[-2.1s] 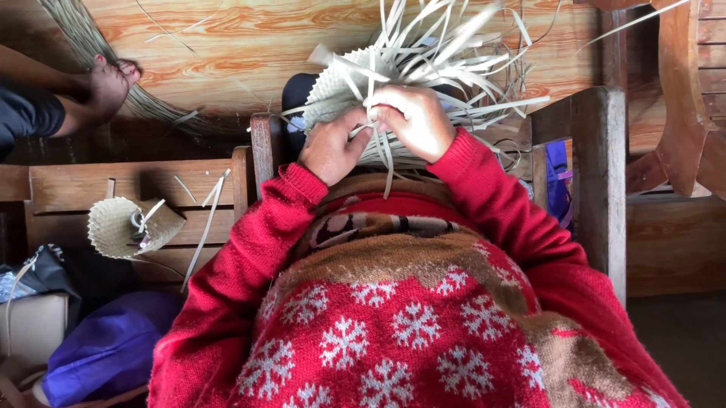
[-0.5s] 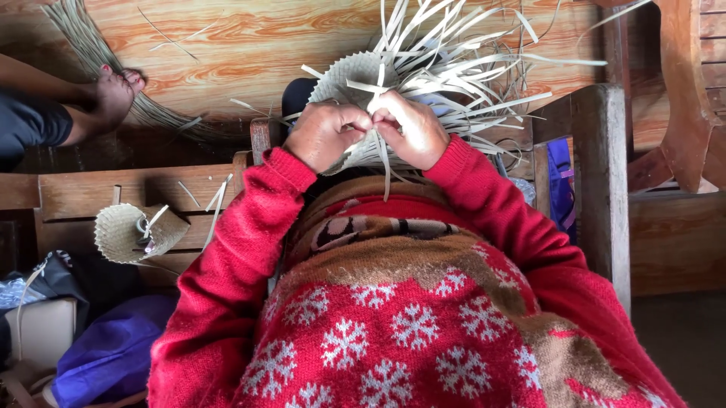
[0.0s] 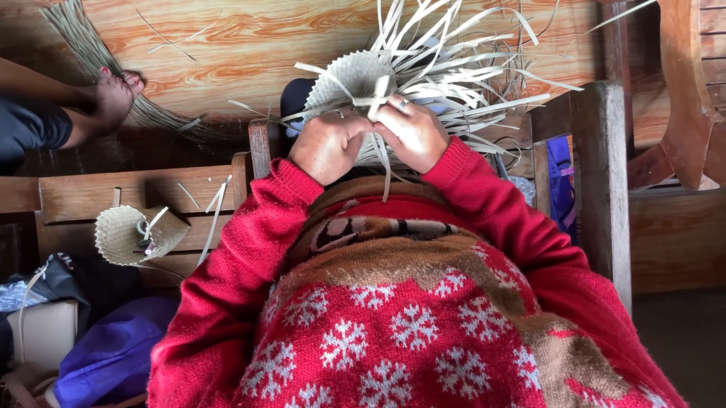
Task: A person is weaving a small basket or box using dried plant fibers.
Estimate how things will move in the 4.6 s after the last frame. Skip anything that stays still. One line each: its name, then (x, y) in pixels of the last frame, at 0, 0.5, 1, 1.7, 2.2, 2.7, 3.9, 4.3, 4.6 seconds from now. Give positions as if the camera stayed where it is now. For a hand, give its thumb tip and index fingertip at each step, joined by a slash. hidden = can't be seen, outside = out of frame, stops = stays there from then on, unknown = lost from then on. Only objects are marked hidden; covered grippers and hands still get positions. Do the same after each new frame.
right hand: (371, 121)/(373, 121) (376, 119)/(381, 120) (370, 124)/(373, 127) (377, 121)/(380, 122) (375, 126)/(379, 126) (373, 125)/(375, 125) (426, 137)/(418, 124) (391, 133)/(383, 133) (409, 145)/(408, 146)

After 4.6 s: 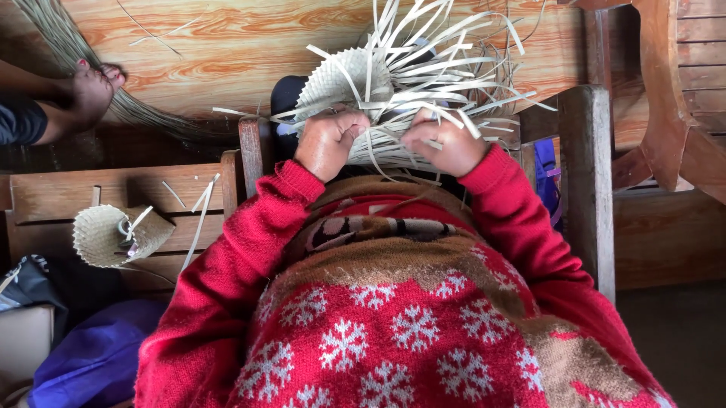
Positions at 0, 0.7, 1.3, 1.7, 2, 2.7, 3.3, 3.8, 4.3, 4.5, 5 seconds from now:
left hand: (363, 126)/(370, 126) (364, 131)/(368, 131) (366, 135)/(368, 136) (364, 133)/(364, 139) (364, 134)/(368, 138) (366, 135)/(366, 127) (364, 136)/(365, 129) (364, 136)/(370, 132) (360, 139)/(367, 140) (358, 139)/(364, 140) (363, 130)/(359, 128)
right hand: (404, 145)/(403, 146) (386, 154)/(387, 134) (449, 142)/(447, 141) (427, 152)/(447, 162) (389, 131)/(380, 124) (379, 124)/(373, 126) (369, 123)/(365, 124) (374, 123)/(368, 125) (367, 111)/(370, 111) (368, 114)/(366, 114) (381, 148)/(379, 148)

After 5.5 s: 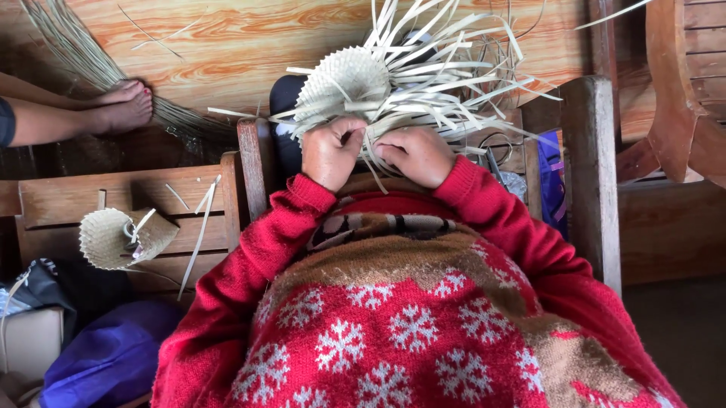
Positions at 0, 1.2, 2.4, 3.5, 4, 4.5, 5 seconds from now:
left hand: (360, 130)/(367, 125) (363, 127)/(367, 129) (362, 129)/(361, 126) (369, 126)/(367, 118) (362, 111)/(364, 107) (376, 123)/(377, 116) (376, 125)/(373, 125)
right hand: (378, 148)/(378, 150) (386, 117)/(384, 121) (385, 140)/(381, 142) (386, 125)/(383, 123) (384, 135)/(377, 117) (388, 110)/(386, 101) (386, 207)/(383, 198)

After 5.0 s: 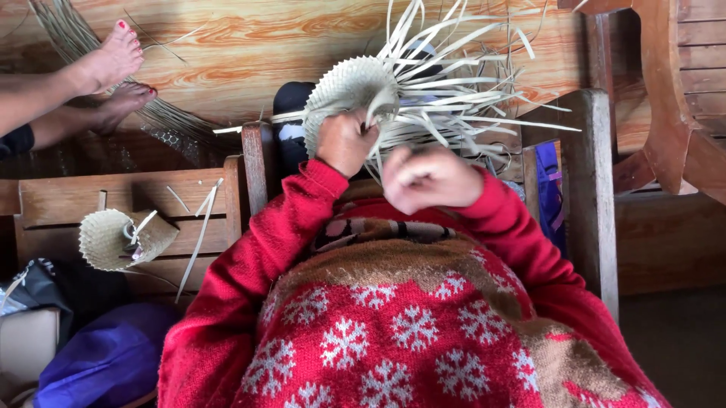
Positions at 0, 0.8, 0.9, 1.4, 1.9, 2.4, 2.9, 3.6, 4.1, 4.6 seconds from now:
left hand: (379, 130)/(376, 130) (373, 125)/(368, 120) (375, 120)/(371, 115) (377, 120)/(362, 129) (338, 124)/(341, 129) (351, 142)/(355, 147) (352, 140)/(360, 139) (358, 146)/(355, 153) (361, 159)/(354, 155) (356, 148)/(352, 148)
right hand: (388, 210)/(386, 200) (380, 117)/(371, 112) (376, 124)/(373, 110) (336, 183)/(331, 187) (365, 155)/(355, 149) (372, 135)/(365, 125) (355, 153)/(357, 163) (377, 138)/(376, 133) (386, 131)/(381, 132) (402, 125)/(405, 128)

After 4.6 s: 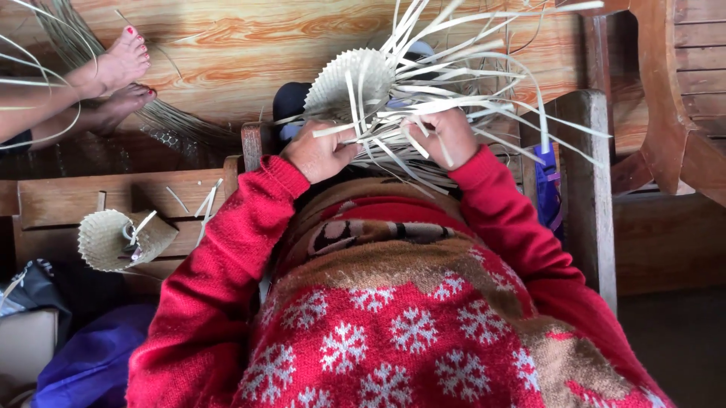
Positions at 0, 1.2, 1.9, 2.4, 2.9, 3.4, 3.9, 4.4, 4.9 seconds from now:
left hand: (357, 147)/(353, 147) (357, 138)/(354, 142) (365, 134)/(365, 129) (363, 133)/(365, 135) (360, 130)/(365, 132) (367, 131)/(372, 132) (367, 131)/(373, 128) stops
right hand: (403, 124)/(406, 127) (371, 132)/(361, 129) (374, 127)/(366, 125) (373, 143)/(375, 125) (454, 131)/(452, 134) (374, 116)/(363, 107) (370, 103)/(374, 104) (379, 154)/(381, 151) (374, 147)/(373, 160)

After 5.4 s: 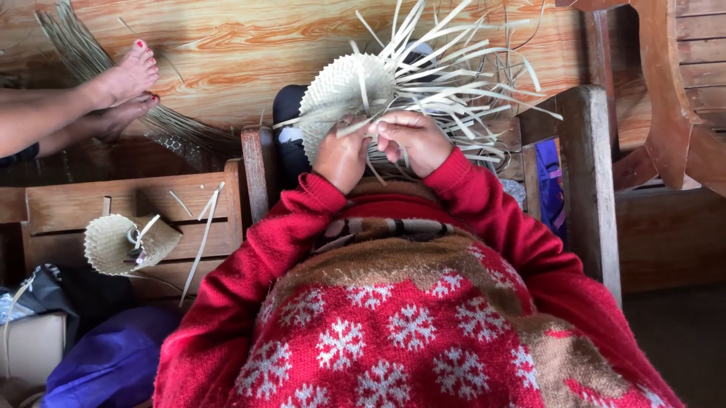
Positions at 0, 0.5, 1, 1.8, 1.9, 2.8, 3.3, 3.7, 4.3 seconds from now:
left hand: (369, 141)/(369, 127) (367, 135)/(369, 137) (369, 134)/(376, 133) (373, 135)/(375, 130) (368, 138)/(372, 134) (371, 132)/(368, 129) (376, 136)/(370, 132) (371, 133)/(370, 135) (377, 121)/(367, 114)
right hand: (378, 125)/(374, 127) (387, 140)/(372, 131) (379, 124)/(372, 125) (383, 152)/(384, 145) (382, 156)/(381, 149) (391, 127)/(387, 116) (385, 120)/(385, 124) (383, 155)/(386, 153) (380, 127)/(370, 107)

